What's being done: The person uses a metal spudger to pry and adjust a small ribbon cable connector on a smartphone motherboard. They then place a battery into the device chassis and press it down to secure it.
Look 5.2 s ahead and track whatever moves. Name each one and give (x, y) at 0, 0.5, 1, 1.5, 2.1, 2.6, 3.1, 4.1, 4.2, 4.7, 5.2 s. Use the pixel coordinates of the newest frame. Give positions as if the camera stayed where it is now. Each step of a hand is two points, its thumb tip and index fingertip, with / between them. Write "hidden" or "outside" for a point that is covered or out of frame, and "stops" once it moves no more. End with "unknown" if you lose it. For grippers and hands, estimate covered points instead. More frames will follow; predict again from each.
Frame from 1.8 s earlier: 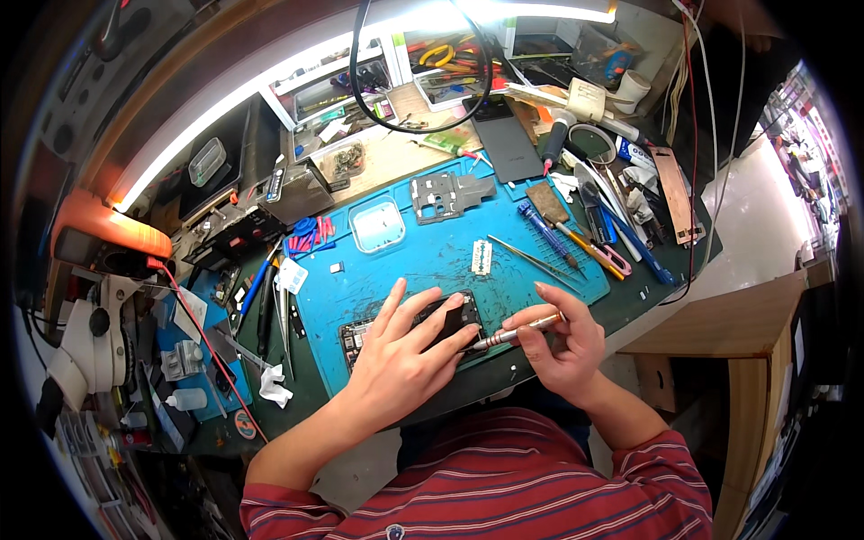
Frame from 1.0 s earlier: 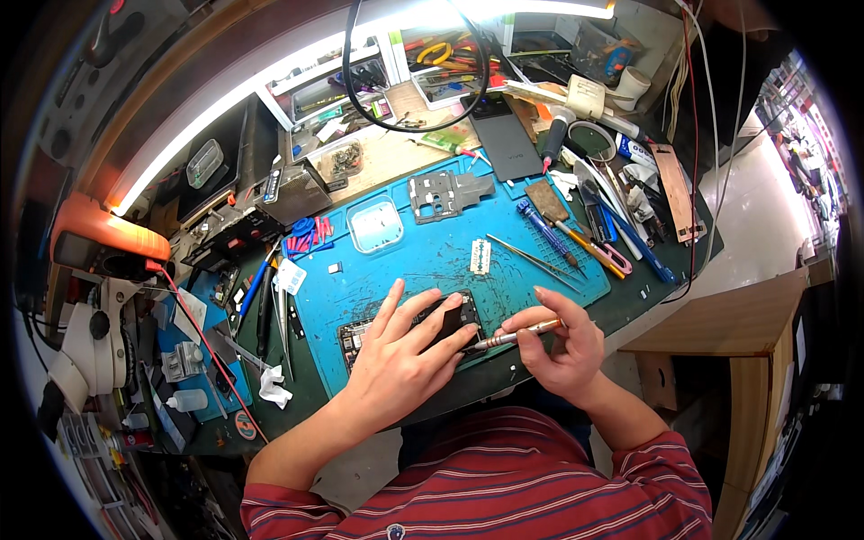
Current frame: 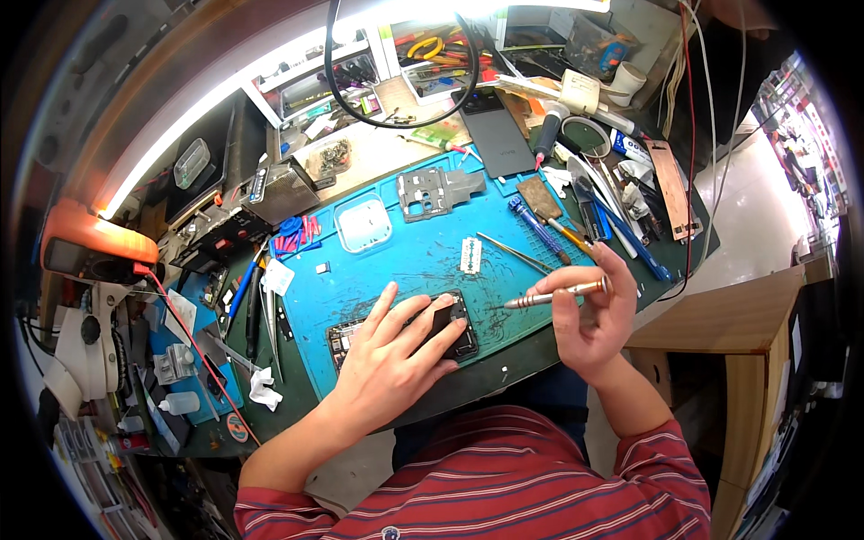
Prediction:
silver precision screwdriver: (553, 296) (514, 283) (495, 296) (459, 304) (454, 298) (454, 298) (454, 301) (465, 290) (493, 266) (473, 332) (439, 182)
left hand: (446, 369)/(463, 324) (446, 369)/(457, 323) (445, 373)/(460, 325) (435, 376)/(464, 332) (434, 375)/(469, 331) (434, 374)/(468, 328) (434, 369)/(455, 328) (433, 370)/(446, 322) (431, 372)/(450, 324) (439, 373)/(452, 325) (397, 310)/(388, 281)
right hand: (550, 295)/(591, 238) (501, 287)/(508, 234) (487, 302)/(478, 262) (459, 319)/(431, 274) (470, 305)/(433, 261) (471, 310)/(426, 266) (463, 309)/(430, 263) (477, 294)/(442, 240) (487, 277)/(470, 212) (475, 334)/(454, 298) (425, 179)/(427, 165)

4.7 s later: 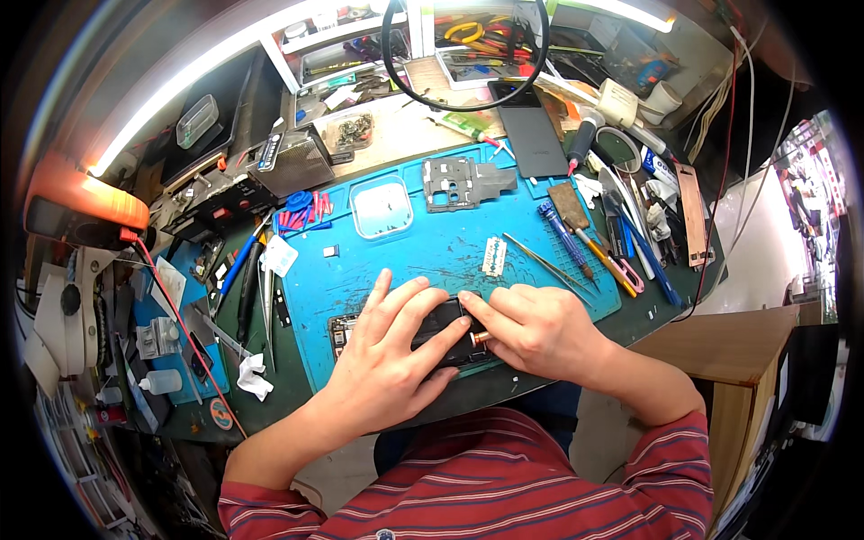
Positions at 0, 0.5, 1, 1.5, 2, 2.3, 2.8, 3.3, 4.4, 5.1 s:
silver precision screwdriver: (485, 336) (474, 173) (452, 187) (427, 248) (467, 245) (483, 254) (495, 260) (526, 293) (479, 330) (474, 323)
left hand: (443, 374)/(465, 327) (409, 306)/(404, 274) (358, 260)/(356, 238) (387, 274)/(378, 266) (389, 284)/(384, 273) (394, 281)/(389, 273) (403, 285)/(397, 274) (465, 351)/(459, 289) (457, 377)/(465, 341) (459, 372)/(466, 337)
right hand: (486, 338)/(469, 298) (461, 168)/(461, 154) (436, 196)/(440, 143) (420, 256)/(418, 189) (459, 246)/(486, 205) (483, 251)/(504, 212) (485, 267)/(509, 210) (504, 299)/(525, 224) (482, 345)/(439, 293) (487, 328)/(434, 281)

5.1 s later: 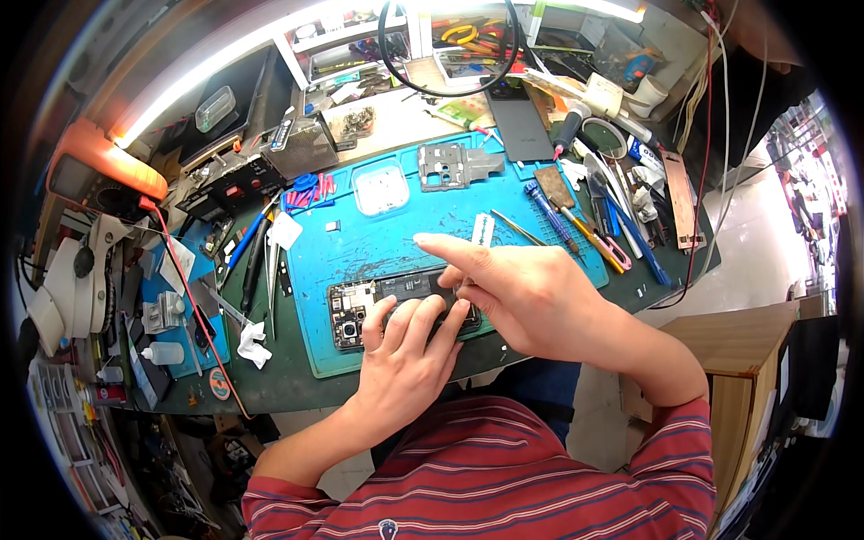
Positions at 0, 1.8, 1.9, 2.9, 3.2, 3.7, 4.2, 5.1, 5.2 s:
left hand: (451, 345)/(458, 309) (449, 344)/(458, 315) (449, 344)/(457, 315) (427, 332)/(417, 281) (427, 329)/(420, 278) (443, 342)/(453, 303) (472, 365)/(453, 303) (481, 356)/(458, 296) (481, 355)/(459, 296)
right hand: (475, 294)/(423, 241) (462, 296)/(425, 229) (466, 293)/(428, 229) (464, 291)/(426, 224) (463, 290)/(433, 221) (491, 314)/(465, 299) (490, 308)/(463, 282) (492, 299)/(455, 265) (490, 298)/(451, 262)

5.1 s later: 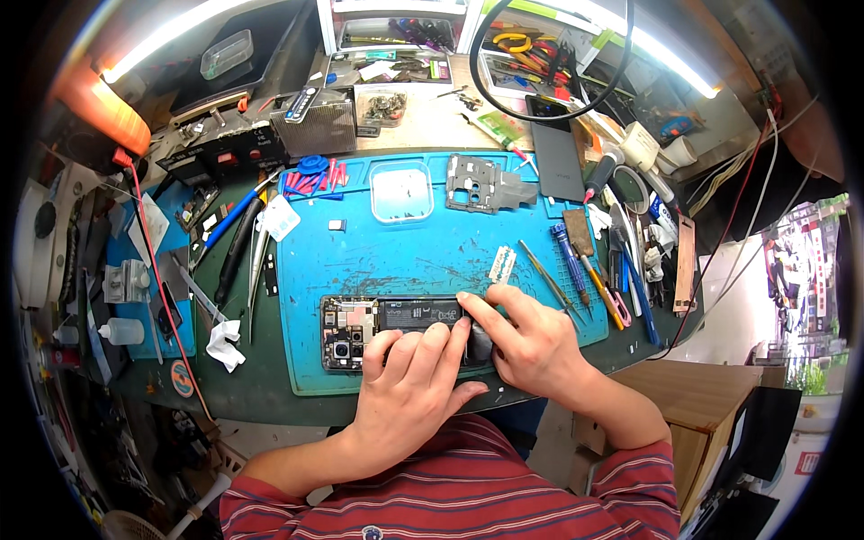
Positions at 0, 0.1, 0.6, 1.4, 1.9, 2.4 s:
left hand: (471, 387)/(462, 327) (471, 387)/(462, 327) (467, 383)/(460, 329) (459, 372)/(462, 326) stops
right hand: (492, 333)/(464, 294) (491, 331)/(462, 290) (492, 329)/(462, 295) (508, 334)/(474, 313) stops

